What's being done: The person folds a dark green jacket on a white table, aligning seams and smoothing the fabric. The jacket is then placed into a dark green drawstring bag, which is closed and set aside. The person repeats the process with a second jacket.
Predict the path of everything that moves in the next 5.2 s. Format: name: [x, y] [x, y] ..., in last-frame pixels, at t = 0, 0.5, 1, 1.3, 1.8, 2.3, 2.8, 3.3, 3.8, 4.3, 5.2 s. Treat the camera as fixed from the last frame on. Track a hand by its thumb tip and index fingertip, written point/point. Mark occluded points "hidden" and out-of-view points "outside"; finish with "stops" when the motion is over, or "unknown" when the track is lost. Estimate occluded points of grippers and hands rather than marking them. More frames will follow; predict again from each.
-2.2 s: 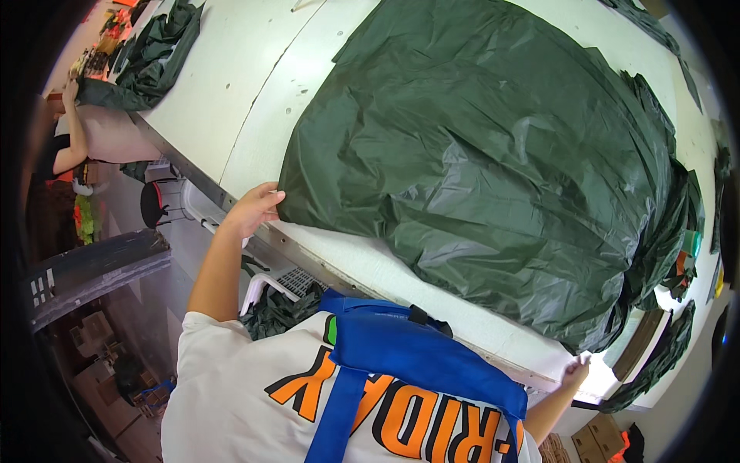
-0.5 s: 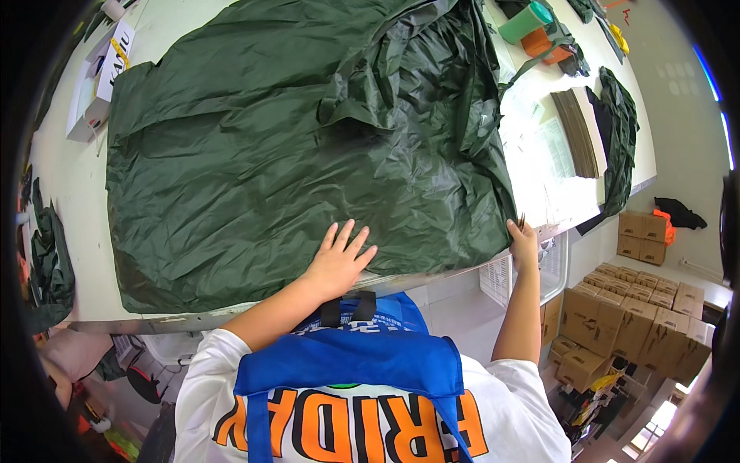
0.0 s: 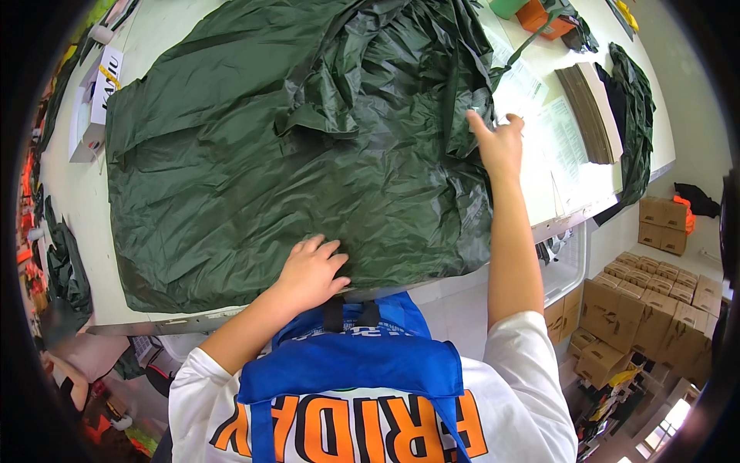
dark green jacket: [312, 156] [356, 138] [409, 120] [394, 122] [396, 130] [392, 136] [396, 135] [398, 135] [394, 135] [408, 125] [409, 122]
small metal thread snips: [518, 182] [503, 140] [509, 128] [512, 122] [499, 125] [517, 121] [514, 126] [502, 117] [513, 108] stops
left hand: [343, 284]/[343, 258] [475, 122]/[468, 106] [485, 132]/[473, 118] [481, 139]/[469, 126] [483, 142]/[470, 125] [490, 143]/[471, 123] [471, 121]/[473, 129] [484, 124]/[481, 127] [481, 90]/[475, 99] [476, 89]/[473, 102] [494, 96]/[489, 104]
right hand: [474, 116]/[510, 118] [474, 143]/[476, 142] [493, 166]/[491, 153] [501, 135]/[504, 124] [489, 135]/[492, 128] [513, 132]/[506, 128] [504, 135]/[507, 129] [507, 131]/[510, 121] [508, 121]/[513, 110] [500, 119]/[505, 109] [503, 118]/[511, 111]

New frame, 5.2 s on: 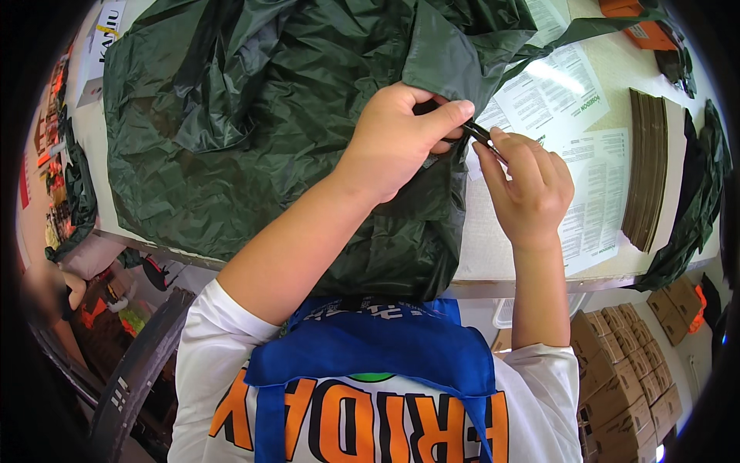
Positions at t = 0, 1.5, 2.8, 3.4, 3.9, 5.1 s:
dark green jacket: [289, 139] [315, 106] [284, 120] [322, 109] [304, 147] [230, 219]
small metal thread snips: [484, 138] [573, 115] [502, 186] [573, 176] [599, 173] [599, 173]
left hand: [468, 107]/[465, 114] [509, 151]/[495, 99] [462, 219]/[444, 130] [526, 250]/[548, 154] [294, 264]/[280, 227] [276, 286]/[271, 256]
right hand: [484, 144]/[497, 140] [546, 117]/[548, 113] [500, 209]/[515, 184] [603, 157]/[600, 152] [512, 222]/[543, 213] [382, 277]/[403, 223]

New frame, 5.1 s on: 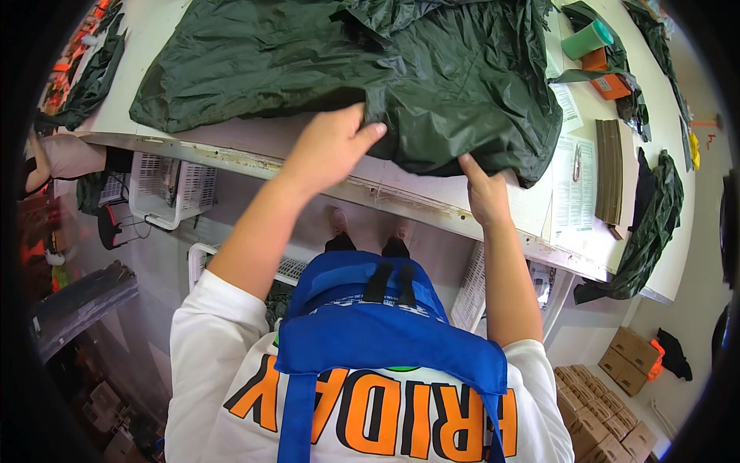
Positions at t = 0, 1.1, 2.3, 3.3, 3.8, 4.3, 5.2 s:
dark green jacket: [364, 69] [369, 99] [354, 99] [237, 58] [239, 56] [244, 52] [258, 50]
left hand: [381, 129]/[375, 115] [339, 298]/[337, 303] [372, 208]/[365, 191] [232, 109]/[239, 84] [229, 95]/[232, 75] [238, 75]/[260, 75] [236, 102]/[228, 88]
right hand: [461, 156]/[469, 137] [448, 175]/[436, 151] [472, 124]/[485, 111] [290, 102]/[293, 83] [331, 79]/[303, 77] [307, 113]/[310, 85] [327, 90]/[341, 80]

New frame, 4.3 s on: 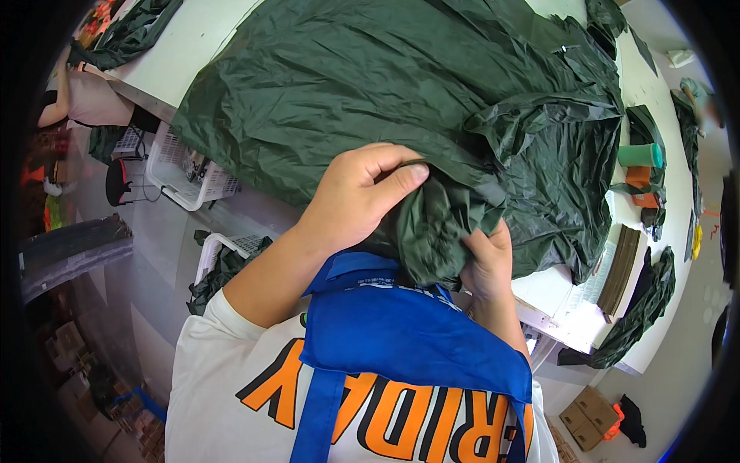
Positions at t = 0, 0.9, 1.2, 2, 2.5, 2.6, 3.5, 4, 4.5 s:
dark green jacket: [410, 122] [410, 120] [418, 129] [407, 135] [399, 137] [409, 132] [417, 142] [412, 140] [393, 126]
left hand: [421, 170]/[430, 166] [367, 161]/[371, 147] [303, 140]/[304, 133] [283, 101]/[282, 109] [275, 106]/[281, 123] [257, 121]/[260, 130] [223, 81]/[227, 75] [235, 68]/[228, 78] [216, 53]/[215, 55]
right hand: [461, 226]/[462, 189] [474, 200]/[492, 199] [435, 253]/[457, 224] [435, 272]/[442, 240] [527, 141]/[533, 107] [540, 114]/[541, 102] [448, 132]/[460, 111] stops

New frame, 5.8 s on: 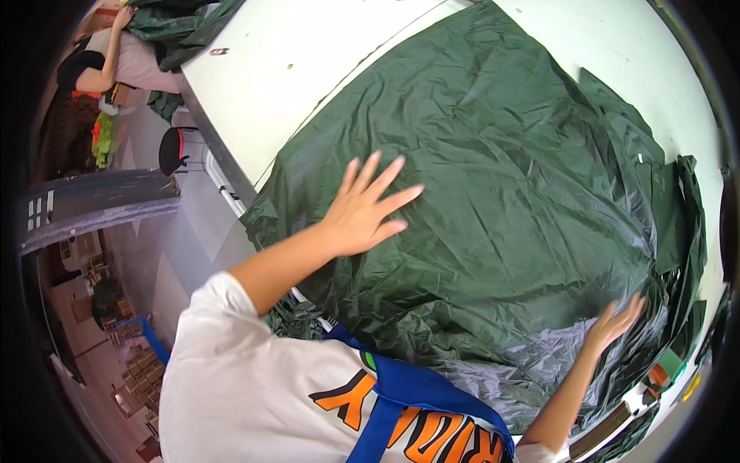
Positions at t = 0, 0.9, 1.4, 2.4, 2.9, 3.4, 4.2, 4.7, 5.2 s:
dark green jacket: [468, 214] [468, 214] [468, 214] [495, 241] [492, 242] [494, 249] [515, 274] [525, 270] [547, 305]
left hand: [398, 212]/[408, 174] [422, 270]/[422, 236] [385, 270]/[395, 257] [409, 304]/[417, 278] [398, 303]/[408, 271] [305, 256]/[298, 252] [315, 204]/[306, 206] [490, 305]/[507, 279] [482, 295]/[499, 270]
right hand: [614, 298]/[635, 292] [544, 353]/[575, 341] [522, 417]/[541, 411] [509, 401]/[531, 393] [506, 401]/[526, 391] [492, 428]/[500, 420] [594, 419]/[591, 415] [604, 390]/[610, 385] [581, 424]/[586, 416]

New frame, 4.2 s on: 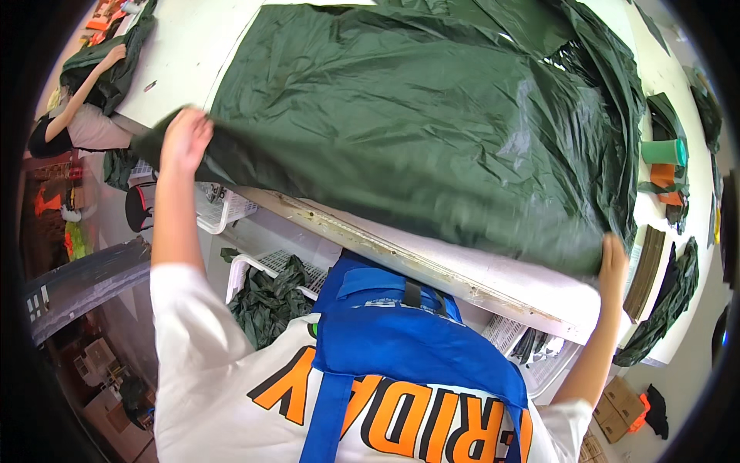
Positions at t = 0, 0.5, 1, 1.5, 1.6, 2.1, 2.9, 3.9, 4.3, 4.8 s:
dark green jacket: [422, 139] [439, 138] [479, 158] [465, 176] [456, 169] [453, 162] [503, 167] [510, 188] [498, 173] [444, 142]
left hand: [205, 116]/[199, 120] [385, 153]/[385, 122] [377, 151]/[377, 121] [372, 173]/[376, 140] [395, 179]/[403, 147] [467, 167]/[481, 138] [578, 15]/[585, 10] [573, 118]/[560, 114] [496, 80]/[500, 52] [455, 140]/[460, 134]
right hand: [605, 240]/[601, 241] [601, 215]/[606, 209] [610, 283]/[610, 271] [593, 287]/[601, 272] [577, 254]/[587, 236] [572, 158]/[580, 139] [579, 171]/[583, 156] [604, 247]/[605, 241] [567, 200]/[574, 177] [504, 157]/[520, 126]

